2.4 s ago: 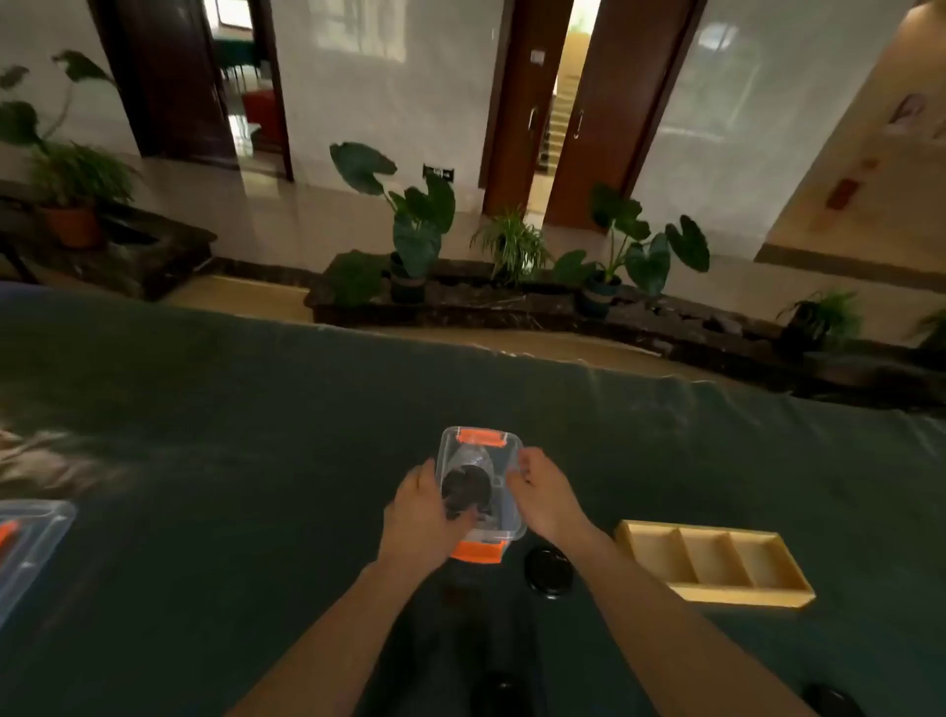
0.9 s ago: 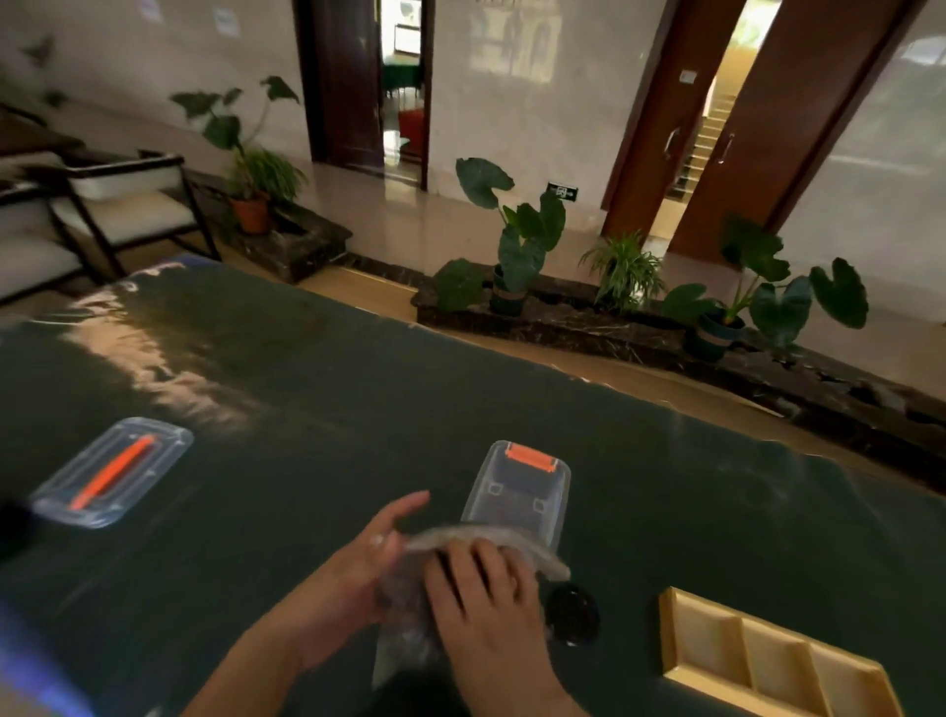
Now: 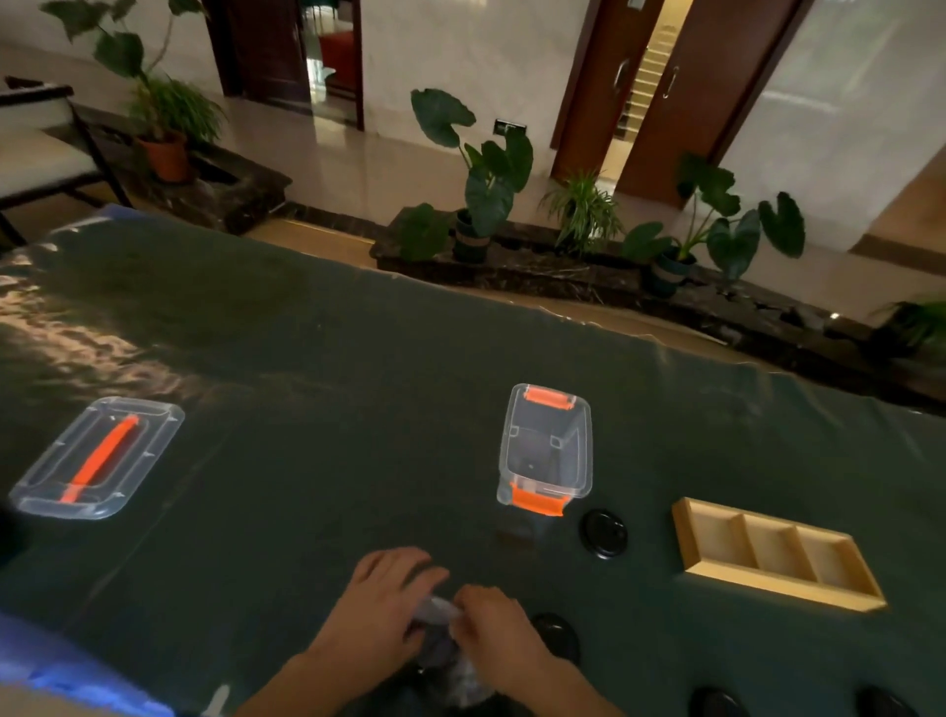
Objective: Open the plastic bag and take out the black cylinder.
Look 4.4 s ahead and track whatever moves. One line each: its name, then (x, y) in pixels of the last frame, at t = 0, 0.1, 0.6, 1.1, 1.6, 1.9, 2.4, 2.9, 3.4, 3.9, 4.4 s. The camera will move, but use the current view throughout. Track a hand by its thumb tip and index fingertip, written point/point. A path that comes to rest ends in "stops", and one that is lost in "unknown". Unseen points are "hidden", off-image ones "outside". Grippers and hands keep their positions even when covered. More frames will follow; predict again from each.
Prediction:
clear plastic bag: (448, 650) (451, 657) (428, 629) (424, 616) (423, 598) (425, 586) (429, 554) (423, 544) (414, 544) (436, 574) (440, 563)
black cylinder stack of lids: (435, 650) (434, 653) (426, 637) (422, 627) (421, 619) (420, 605) (425, 561) (426, 537) (415, 542) (429, 566) (431, 579)
left hand: (417, 645)/(443, 589) (422, 639)/(445, 603) (424, 591)/(421, 574) (424, 569)/(421, 547) (420, 522)/(414, 525) (437, 523)/(421, 522) (428, 528)/(442, 542) (332, 480)/(330, 499) (354, 519)/(357, 502) (391, 549)/(389, 524) (403, 552)/(403, 510)
right hand: (458, 621)/(457, 609) (451, 611)/(446, 597) (462, 581)/(457, 580) (457, 563)/(455, 563) (457, 536)/(453, 531) (444, 504)/(460, 522) (440, 525)/(440, 543) (518, 501)/(518, 525) (451, 503)/(442, 498) (415, 551)/(418, 540) (406, 572)/(409, 564)

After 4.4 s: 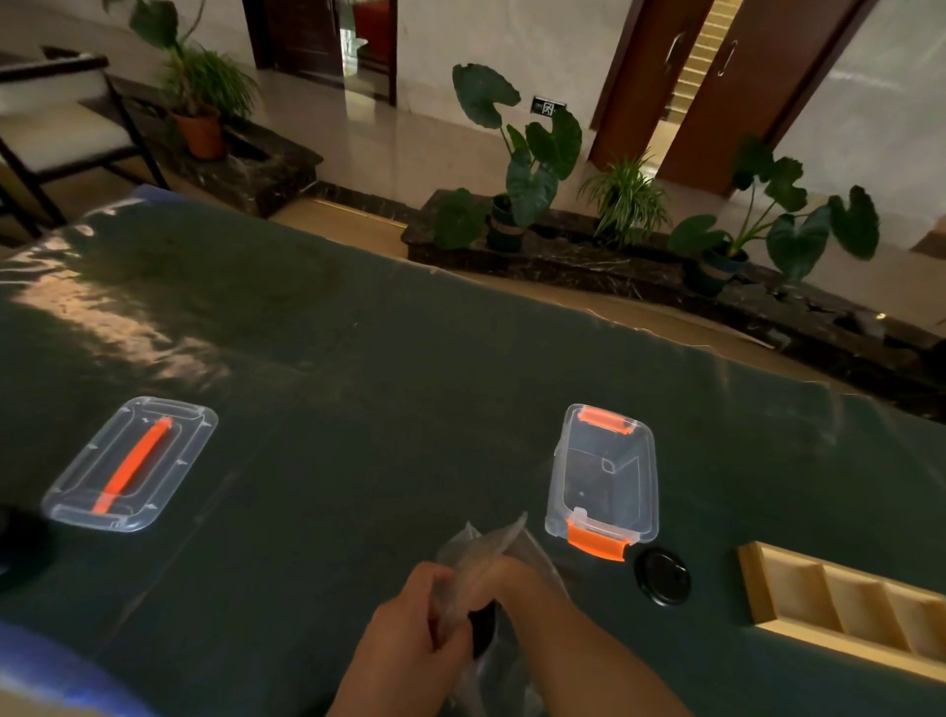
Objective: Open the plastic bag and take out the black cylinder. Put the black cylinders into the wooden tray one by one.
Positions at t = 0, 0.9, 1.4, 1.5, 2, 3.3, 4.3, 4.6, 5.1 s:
clear plastic bag: (491, 614) (527, 621) (470, 579) stops
black cylinder stack of lids: (479, 627) (715, 625) (833, 707) (852, 701) outside (751, 617) (887, 625) (833, 622) (912, 630)
short stack of black lids: hidden hidden hidden hidden hidden (760, 580) (783, 585) stops
short stack of black lids: hidden hidden hidden hidden hidden hidden outside (844, 595) (860, 604)
left hand: (467, 633)/(468, 581) (503, 537)/(508, 545) (467, 477)/(459, 446) (666, 557)/(657, 521) outside/(936, 687) (733, 618)/(722, 602) (868, 616)/(869, 613) (819, 607)/(812, 597) (891, 611)/(882, 604)
right hand: (454, 621)/(456, 610) outside/(716, 551) outside/(780, 659) outside/(803, 653) outside (768, 603)/(781, 567) outside (845, 619)/(854, 579) outside

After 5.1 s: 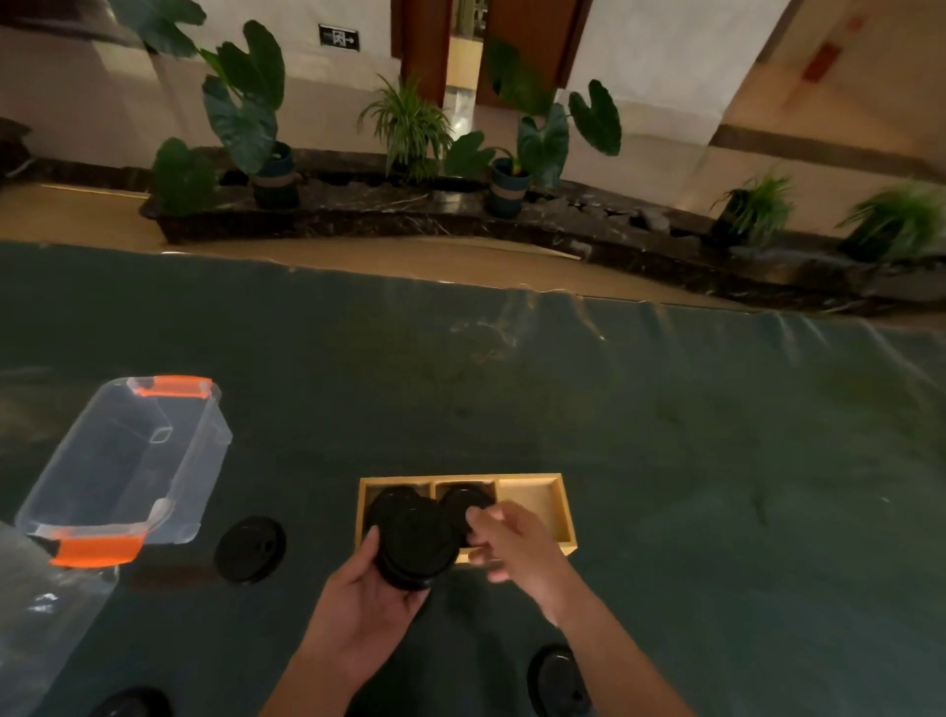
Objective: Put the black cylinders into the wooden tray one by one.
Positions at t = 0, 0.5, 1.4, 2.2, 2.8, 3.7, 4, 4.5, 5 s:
black cylinder stack of lids: (415, 541) (549, 501) (534, 513) stops
black round lid: (559, 682) (559, 682) (559, 682) outside outside outside outside (193, 605) (247, 543)
black round lid: (133, 705) (133, 705) (133, 705) (133, 705) (133, 705) outside outside hidden hidden
left hand: (383, 531)/(411, 519) (546, 483)/(535, 498) (519, 591)/(522, 579) outside outside outside outside (181, 608)/(163, 597) (233, 546)/(220, 542)
right hand: (468, 511)/(470, 525) (565, 518)/(561, 524) (573, 647)/(590, 625) outside/(361, 714) outside outside/(138, 687) outside/(139, 693) (154, 653)/(224, 579) (221, 581)/(267, 521)

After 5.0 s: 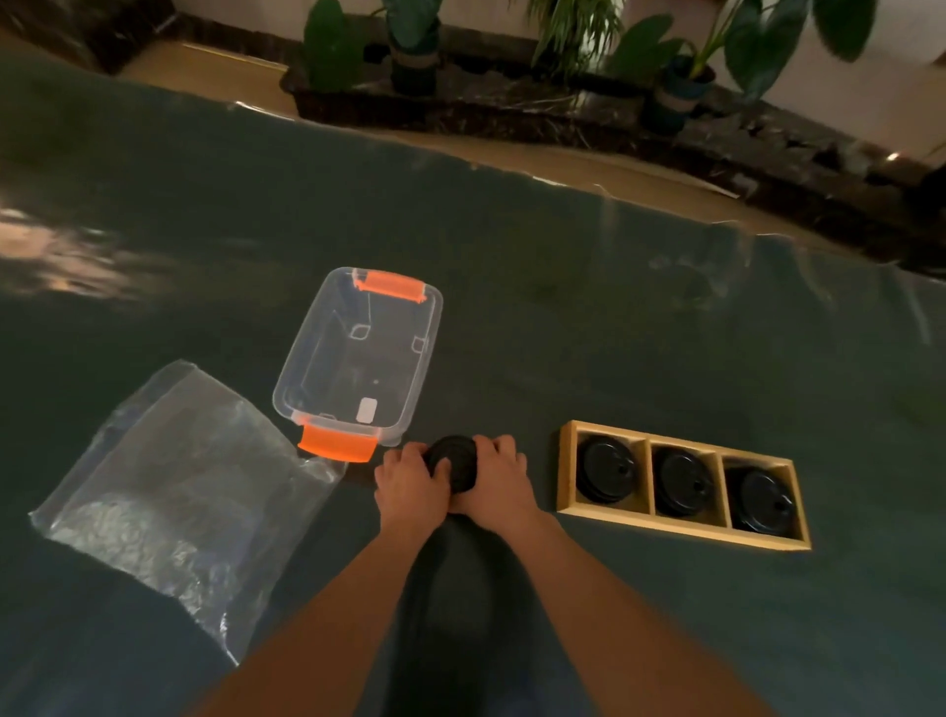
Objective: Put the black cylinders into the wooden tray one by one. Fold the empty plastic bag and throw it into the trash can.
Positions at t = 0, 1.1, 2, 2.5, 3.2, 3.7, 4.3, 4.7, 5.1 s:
clear plastic bag: (185, 495) (185, 495) (185, 495) (185, 495) (188, 528) (254, 556) (427, 571) (448, 579) (521, 531)
black round lid: (454, 461) (715, 480) (692, 478) (692, 487) stops
left hand: (442, 461)/(424, 453) (703, 459)/(689, 458) (679, 460)/(663, 443) (355, 620)/(360, 618) (17, 561)/outside outside/(22, 436) (158, 458)/(136, 496) (115, 490)/(81, 553) (78, 465)/(52, 516)
right hand: (436, 495)/(469, 442) (694, 515)/(741, 479) (676, 504)/(710, 467) (488, 580)/(498, 581) (246, 580)/(251, 571) (342, 651)/(387, 628) unknown

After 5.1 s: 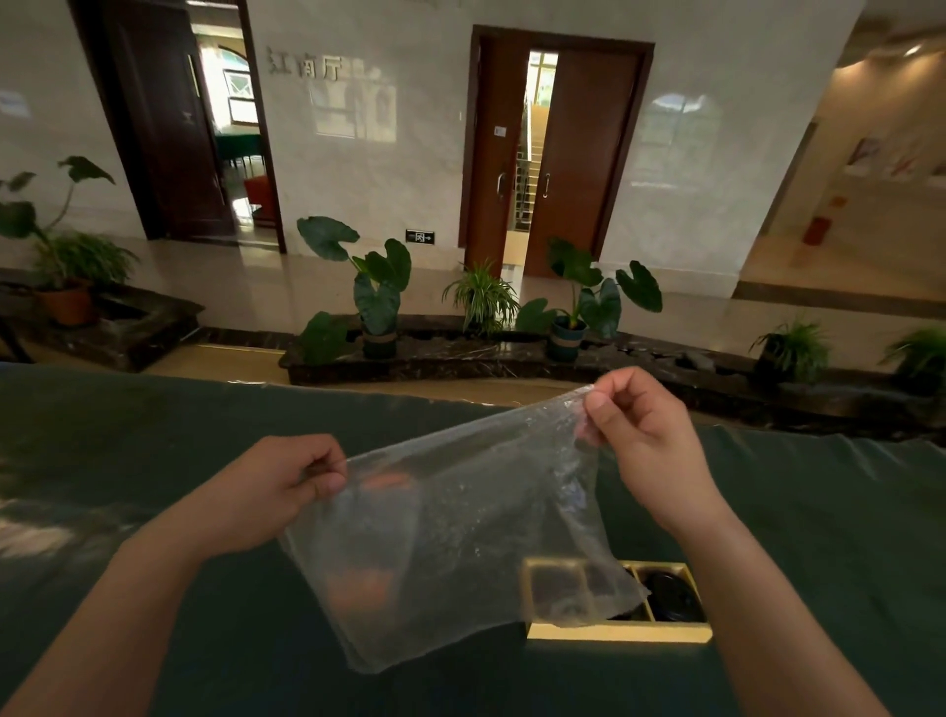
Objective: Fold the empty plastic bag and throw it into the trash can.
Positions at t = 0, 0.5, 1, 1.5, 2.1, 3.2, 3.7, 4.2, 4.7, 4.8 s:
clear plastic bag: (466, 525) (471, 551) (490, 529) (537, 516) (567, 555) (638, 529) (614, 497) (635, 496) (632, 618) (643, 624)
left hand: (341, 485)/(345, 489) (514, 419)/(504, 418) (459, 367)/(477, 383) (425, 373)/(436, 369) (555, 376)/(556, 383) (607, 474)/(610, 469) (535, 462)/(536, 463) (525, 472)/(538, 454) (524, 504)/(556, 488) (604, 519)/(619, 495)
right hand: (591, 399)/(584, 410) (549, 382)/(536, 367) (673, 454)/(657, 452) (683, 399)/(677, 413) (665, 448)/(648, 426) (722, 385)/(710, 381) (728, 472)/(703, 468) (826, 506)/(783, 472) (775, 541)/(769, 529) (773, 535)/(761, 525)

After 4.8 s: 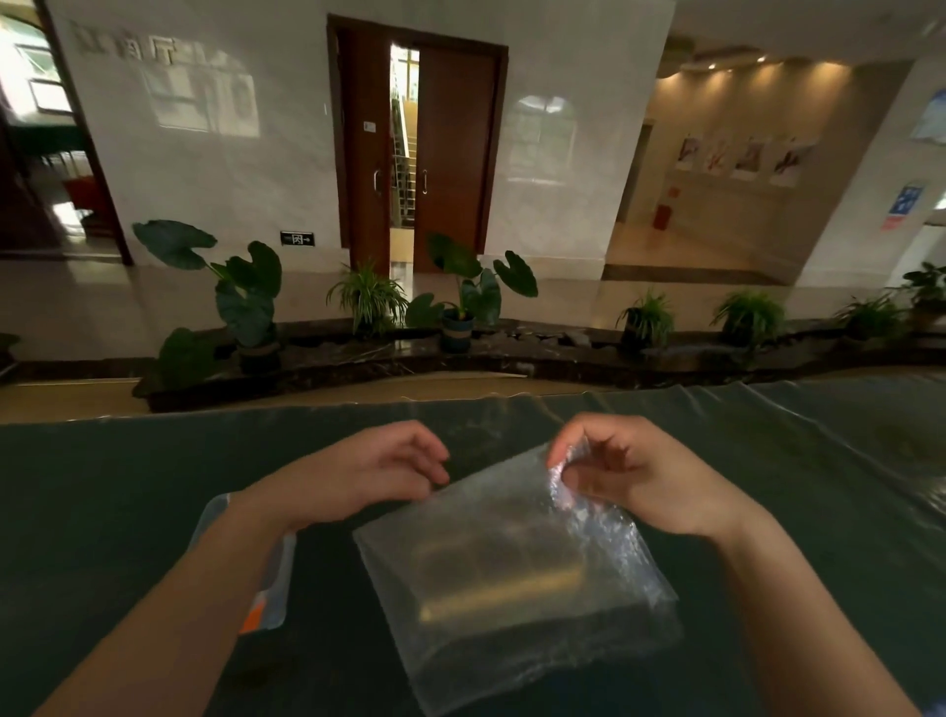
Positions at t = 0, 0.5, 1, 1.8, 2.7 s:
clear plastic bag: (510, 577) (576, 551) (672, 548) outside outside
left hand: (430, 486)/(448, 462) (519, 516)/(517, 509) (570, 514)/(589, 497) (773, 686)/(780, 669) outside/(792, 697)
right hand: (566, 470)/(552, 463) (687, 512)/(601, 510) (767, 541)/(737, 492) outside outside

